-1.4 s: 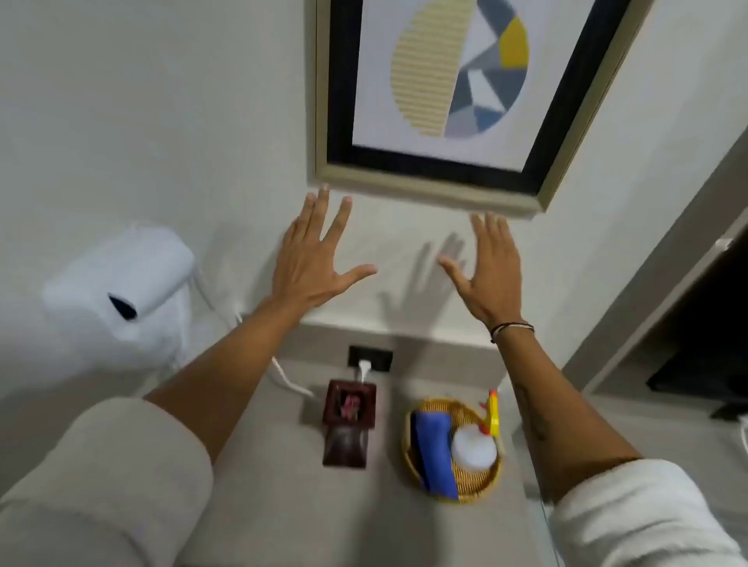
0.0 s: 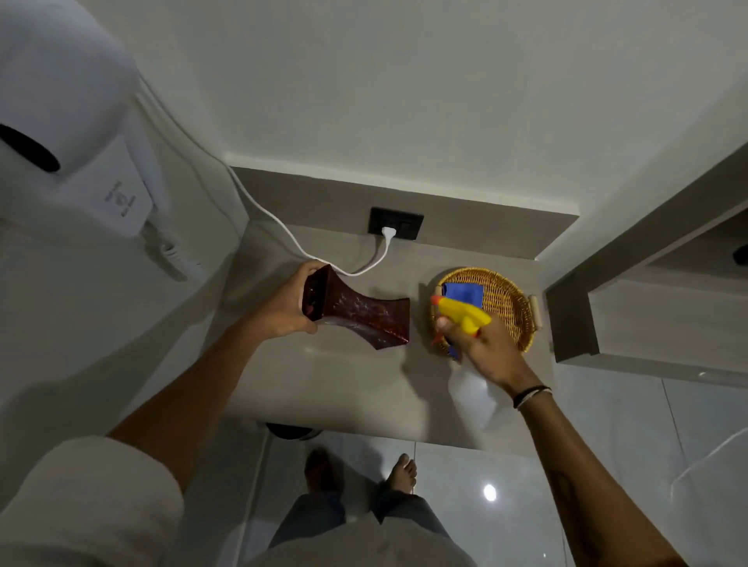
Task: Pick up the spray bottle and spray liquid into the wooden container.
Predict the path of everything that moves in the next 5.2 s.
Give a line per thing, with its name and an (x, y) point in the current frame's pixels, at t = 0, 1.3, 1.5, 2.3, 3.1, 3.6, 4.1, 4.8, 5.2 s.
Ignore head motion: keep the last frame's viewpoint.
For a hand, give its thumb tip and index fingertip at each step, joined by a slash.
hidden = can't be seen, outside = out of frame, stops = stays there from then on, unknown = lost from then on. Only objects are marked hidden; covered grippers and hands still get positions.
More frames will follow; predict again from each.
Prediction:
dark red wooden container: (356, 311) (356, 307) (359, 306) (357, 305) (364, 305) (363, 309) (350, 311) (342, 307) (354, 309)
white spray bottle with yellow trigger head: (470, 365) (434, 366) (440, 368) (421, 356) (456, 362) (456, 365) (425, 353) (410, 351) (433, 347)
left hand: (315, 335)/(327, 270) (342, 284)/(330, 256) (349, 293)/(328, 265) (337, 333)/(331, 262) (390, 279)/(351, 260) (367, 329)/(376, 264) (324, 336)/(324, 270) (324, 335)/(321, 273) (356, 328)/(353, 263)
right hand: (442, 321)/(437, 297) (405, 318)/(403, 300) (409, 318)/(409, 301) (376, 312)/(373, 288) (419, 312)/(416, 297) (419, 315)/(415, 300) (377, 313)/(369, 293) (363, 314)/(353, 303) (398, 304)/(392, 279)

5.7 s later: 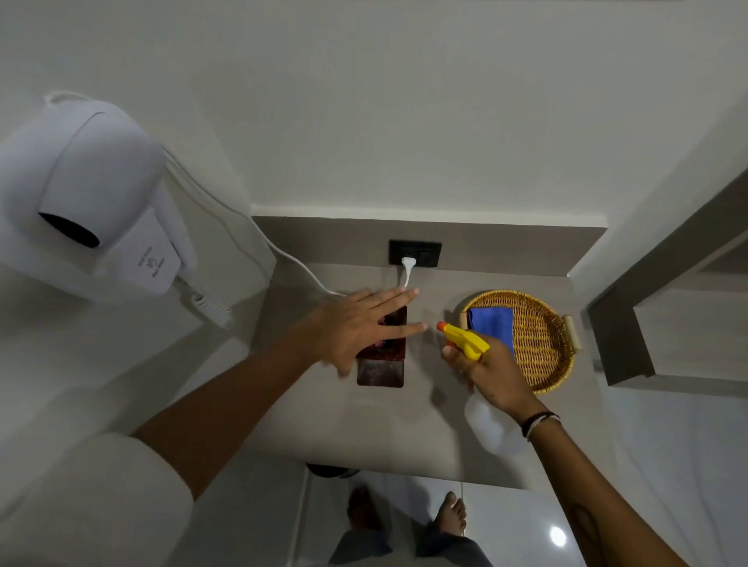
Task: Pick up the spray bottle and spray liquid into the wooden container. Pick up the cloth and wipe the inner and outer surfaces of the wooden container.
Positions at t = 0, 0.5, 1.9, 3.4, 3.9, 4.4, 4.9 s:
dark red wooden container: (382, 347) (380, 351) (387, 346) (396, 340) (391, 342) (367, 353) (362, 356)
white spray bottle with yellow trigger head: (485, 392) (484, 400) (499, 383) (549, 332) stops
blue cloth: (493, 331) (493, 331) (493, 331) (493, 331) (497, 322) (421, 365) (367, 329)
left hand: (351, 379)/(425, 316) (362, 347)/(408, 330) (349, 363)/(363, 299) (404, 360)/(389, 295) (383, 364)/(374, 305) (344, 384)/(335, 322) (338, 393)/(330, 332)
right hand: (447, 347)/(441, 325) (444, 357)/(438, 345) (469, 349)/(466, 341) (481, 349)/(488, 317) (489, 352)/(489, 316) (458, 404)/(469, 364) (401, 385)/(389, 341)

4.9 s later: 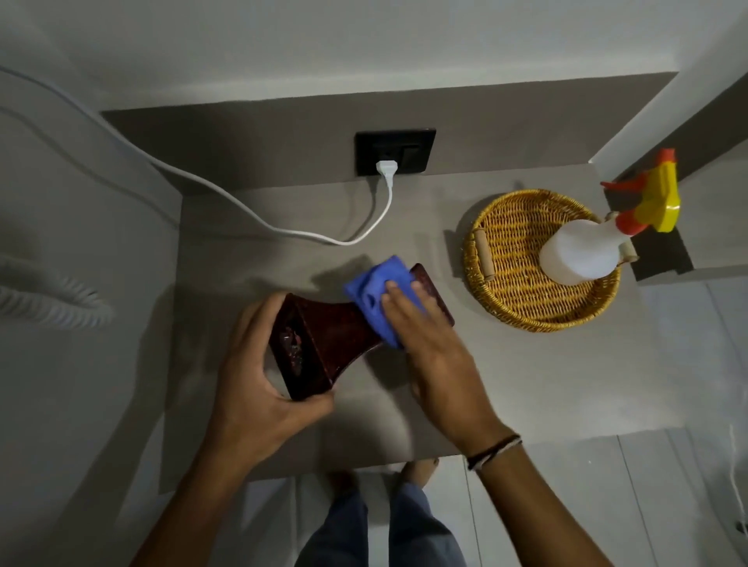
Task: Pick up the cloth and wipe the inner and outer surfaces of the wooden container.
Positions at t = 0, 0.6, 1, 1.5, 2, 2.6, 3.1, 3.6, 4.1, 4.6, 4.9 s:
dark red wooden container: (356, 327) (373, 316) (372, 320) (368, 326) (372, 326) (379, 333) (381, 331) (370, 335) (369, 335) (366, 332) (381, 330)
blue cloth: (385, 299) (401, 300) (430, 297) (484, 318) (471, 329) (355, 344) (378, 334) (399, 322) (461, 374) (469, 338) (340, 349)
left hand: (331, 394)/(295, 299) (358, 377)/(324, 273) (360, 381)/(324, 274) (344, 382)/(297, 292) (363, 412)/(314, 287) (357, 396)/(324, 320) (362, 389)/(323, 301) (348, 391)/(308, 302) (340, 337)/(282, 269) (347, 391)/(309, 287) (335, 377)/(332, 323)
right hand: (418, 353)/(393, 295) (421, 356)/(404, 298) (443, 353)/(431, 297) (492, 337)/(490, 282) (472, 316)/(458, 265) (391, 402)/(358, 340) (401, 400)/(376, 332) (420, 380)/(396, 322) (475, 365)/(467, 311) (476, 331)/(473, 275) (370, 403)/(343, 339)

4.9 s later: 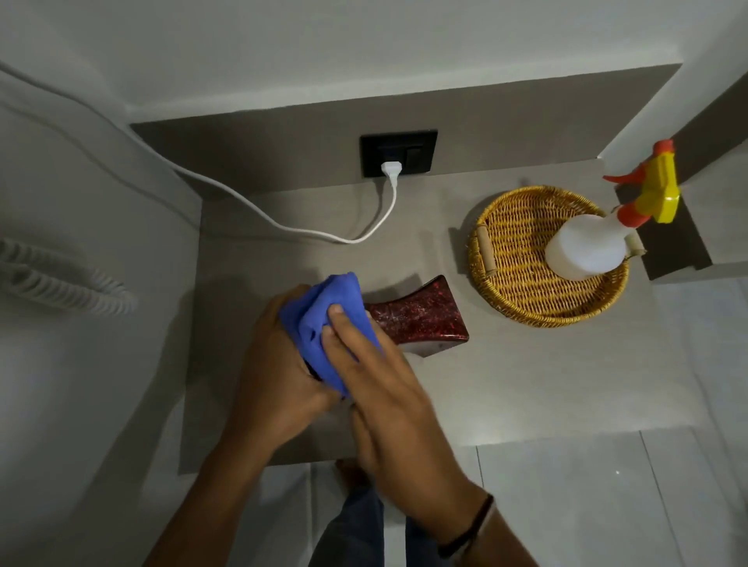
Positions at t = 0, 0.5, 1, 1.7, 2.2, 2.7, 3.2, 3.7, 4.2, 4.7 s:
dark red wooden container: (383, 323) (375, 330) (380, 322) (373, 333) (368, 327) (375, 328) (380, 322) (375, 319) (392, 290) (412, 279)
blue cloth: (330, 327) (390, 308) (402, 305) (467, 338) (400, 282) (427, 302) (447, 302) (399, 297) (539, 236) (514, 229)
left hand: (339, 367)/(336, 315) (348, 387)/(323, 307) (361, 379)/(327, 292) (335, 334)/(315, 298) (328, 371)/(310, 299) (355, 381)/(334, 298) (347, 373)/(319, 285) (350, 370)/(324, 297) (431, 354)/(367, 239) (466, 338)/(391, 232)
right hand: (368, 387)/(340, 325) (408, 367)/(392, 314) (423, 363)/(406, 306) (480, 326)/(457, 280) (429, 335)/(419, 276) (453, 361)/(428, 301) (464, 362)/(448, 303) (425, 365)/(400, 304) (545, 310)/(548, 234) (492, 272)/(506, 230)

